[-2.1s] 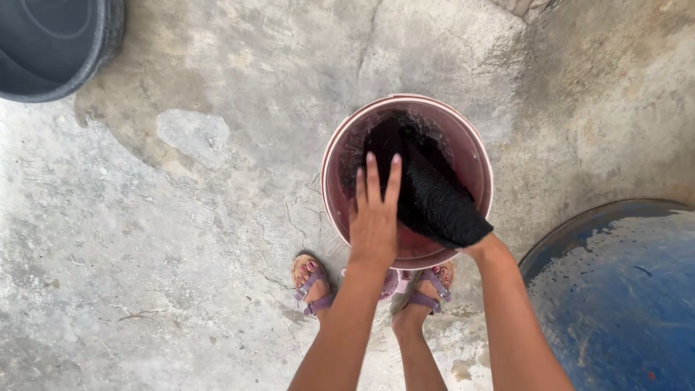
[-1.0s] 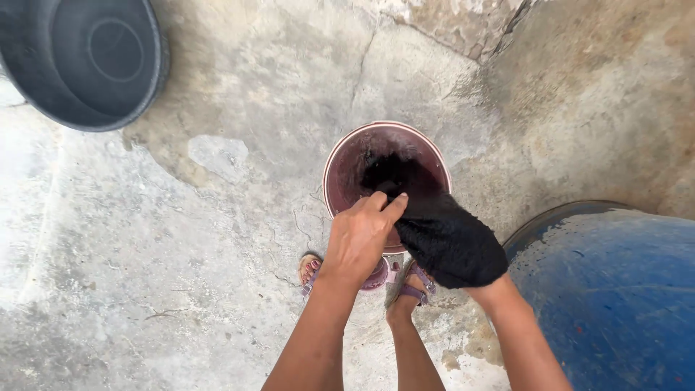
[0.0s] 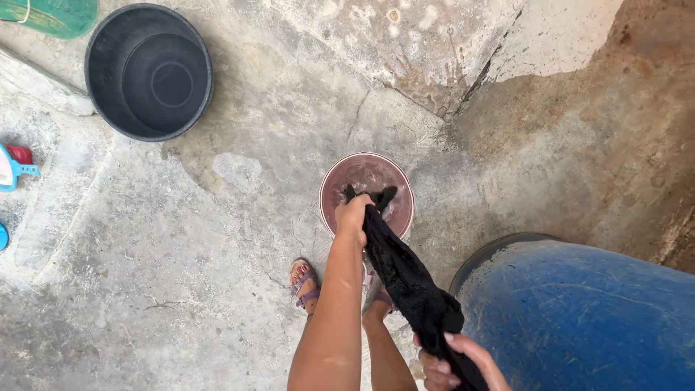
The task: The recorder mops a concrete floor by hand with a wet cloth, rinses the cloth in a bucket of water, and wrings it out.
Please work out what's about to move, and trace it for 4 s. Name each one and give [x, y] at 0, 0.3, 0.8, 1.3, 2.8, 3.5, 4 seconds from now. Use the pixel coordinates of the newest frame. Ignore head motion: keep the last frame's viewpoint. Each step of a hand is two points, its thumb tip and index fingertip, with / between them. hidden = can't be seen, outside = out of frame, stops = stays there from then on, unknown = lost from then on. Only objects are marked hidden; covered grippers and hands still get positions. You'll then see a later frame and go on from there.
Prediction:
black cloth: [410, 280] [419, 237] [360, 289] [288, 306] outside outside outside
left hand: [371, 195]/[369, 198] [408, 275]/[403, 245] [315, 275]/[307, 232] [286, 270]/[288, 247] outside outside outside
right hand: [446, 339]/[416, 338] [470, 267]/[403, 261] [386, 297]/[337, 285] [282, 349]/[287, 315] outside outside outside

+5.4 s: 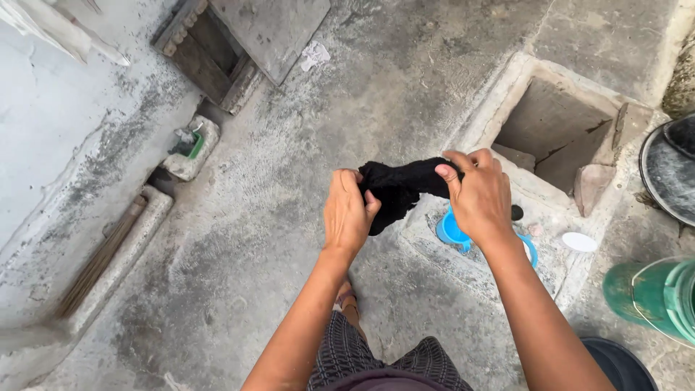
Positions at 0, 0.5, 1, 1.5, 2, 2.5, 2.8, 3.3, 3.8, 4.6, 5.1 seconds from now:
black cloth: [399, 187] [395, 67] outside outside outside outside outside outside outside outside outside
left hand: [368, 199]/[357, 183] [382, 70]/[372, 55] outside outside outside outside outside outside outside outside outside
right hand: [437, 171]/[449, 152] [420, 2]/[425, 36] outside outside outside outside outside outside outside outside outside

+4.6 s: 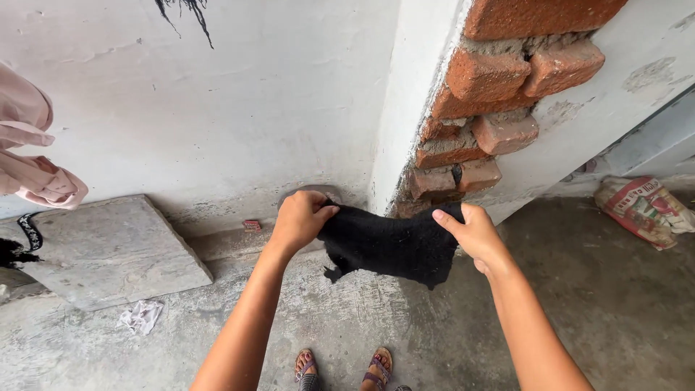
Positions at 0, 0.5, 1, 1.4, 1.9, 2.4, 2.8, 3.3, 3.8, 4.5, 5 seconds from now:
black cloth: [391, 244] [372, 259] [353, 225] [346, 236] [352, 214] [361, 222] [386, 230] [372, 223] [386, 236] [390, 237] [357, 246]
left hand: [333, 206]/[320, 209] [315, 214]/[306, 220] [308, 194]/[299, 188] [299, 192]/[300, 194] [329, 194]/[317, 195] [354, 224]/[351, 223] [243, 244]/[244, 242] [351, 239]/[346, 228] [345, 238]/[344, 238] [314, 219]/[300, 217] [304, 211]/[295, 187]
right hand: [438, 213]/[441, 215] [421, 227]/[423, 227] [403, 207]/[407, 203] [412, 190]/[409, 185] [396, 195]/[386, 197] [406, 201]/[398, 203] [430, 203]/[419, 205] [416, 201]/[401, 197] [438, 207]/[422, 204] [427, 211]/[413, 204] [405, 243]/[409, 223]

